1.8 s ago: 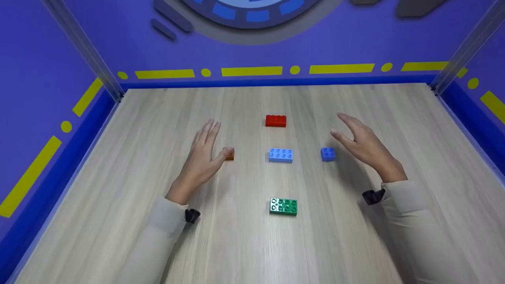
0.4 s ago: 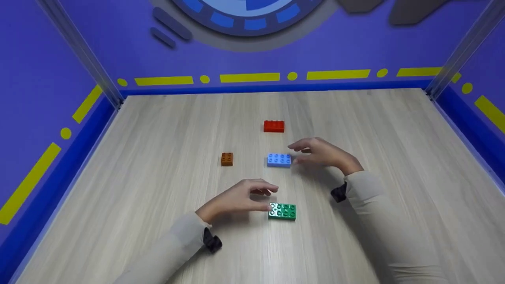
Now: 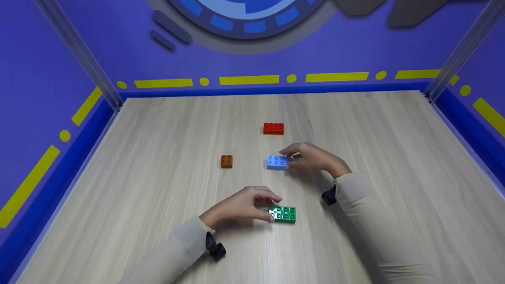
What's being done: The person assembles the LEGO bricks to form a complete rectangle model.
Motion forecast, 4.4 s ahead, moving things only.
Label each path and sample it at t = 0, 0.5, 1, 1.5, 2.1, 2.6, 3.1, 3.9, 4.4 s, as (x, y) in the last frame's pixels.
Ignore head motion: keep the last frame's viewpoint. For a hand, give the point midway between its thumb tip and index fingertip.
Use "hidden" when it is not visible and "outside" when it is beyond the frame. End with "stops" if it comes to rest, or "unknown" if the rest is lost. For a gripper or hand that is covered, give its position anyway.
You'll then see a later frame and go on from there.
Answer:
green rectangular LEGO brick: (282, 214) (282, 214) (280, 214) (276, 209) (270, 203) (268, 197) (267, 190) (269, 186) (270, 185)
light blue rectangular LEGO brick: (279, 163) (278, 162) (281, 163) (283, 166) (288, 171) (292, 176) (293, 178) (294, 183) (294, 184)
left hand: (281, 212) (283, 216) (280, 216) (275, 211) (270, 205) (268, 200) (267, 193) (269, 188) (270, 187)
right hand: (286, 164) (282, 165) (283, 167) (287, 169) (292, 174) (295, 179) (297, 181) (298, 186) (297, 188)

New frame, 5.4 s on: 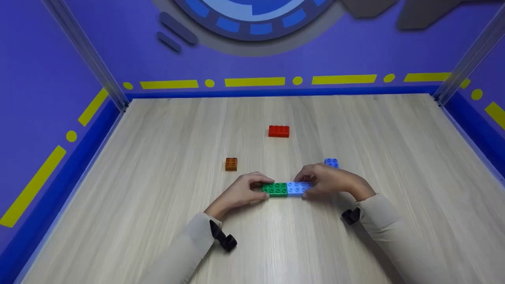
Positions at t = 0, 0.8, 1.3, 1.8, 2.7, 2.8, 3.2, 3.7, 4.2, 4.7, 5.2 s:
right hand: (303, 192) (303, 193) (303, 193) (303, 193) (300, 178) (301, 174) (299, 159) (296, 146) (293, 138) (287, 136) (282, 135)

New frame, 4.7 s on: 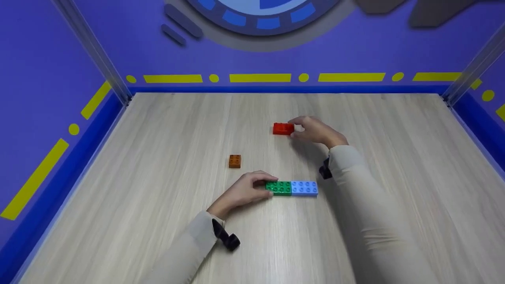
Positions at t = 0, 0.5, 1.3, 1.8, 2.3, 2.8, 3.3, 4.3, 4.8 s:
red rectangular LEGO brick: (283, 129) (283, 129) (285, 135) (286, 138) (287, 142) (288, 146) (291, 149) (295, 155) (296, 162)
right hand: (292, 134) (287, 133) (288, 139) (289, 142) (291, 147) (292, 150) (294, 152) (299, 161) (300, 168)

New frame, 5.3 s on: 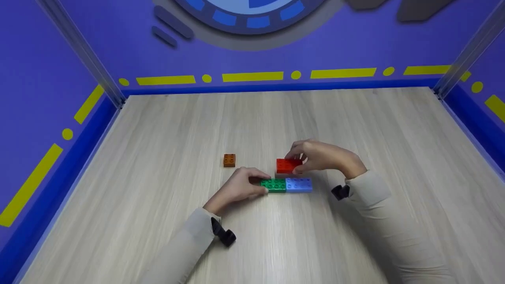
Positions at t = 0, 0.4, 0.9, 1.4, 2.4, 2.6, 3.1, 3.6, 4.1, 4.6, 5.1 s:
red rectangular LEGO brick: (288, 166) (287, 171) (287, 177) (286, 180) stops
right hand: (293, 171) (292, 176) (292, 181) (290, 185) stops

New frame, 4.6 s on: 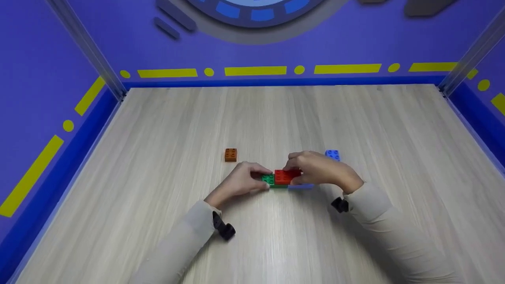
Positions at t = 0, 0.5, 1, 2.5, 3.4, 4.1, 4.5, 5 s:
left hand: (274, 183) (274, 183) (274, 183) (271, 179) (245, 156) (238, 157) stops

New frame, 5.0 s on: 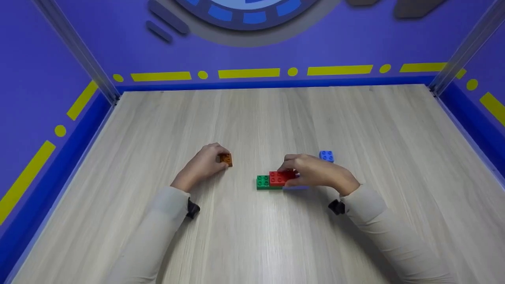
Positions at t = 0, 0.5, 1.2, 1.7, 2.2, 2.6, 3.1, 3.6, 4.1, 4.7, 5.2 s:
small orange square LEGO brick: (226, 159) (230, 157) (242, 162) (249, 166) (255, 169) (259, 172) (261, 175) stops
left hand: (233, 163) (237, 161) (249, 166) (256, 170) (261, 173) (265, 177) (268, 180) stops

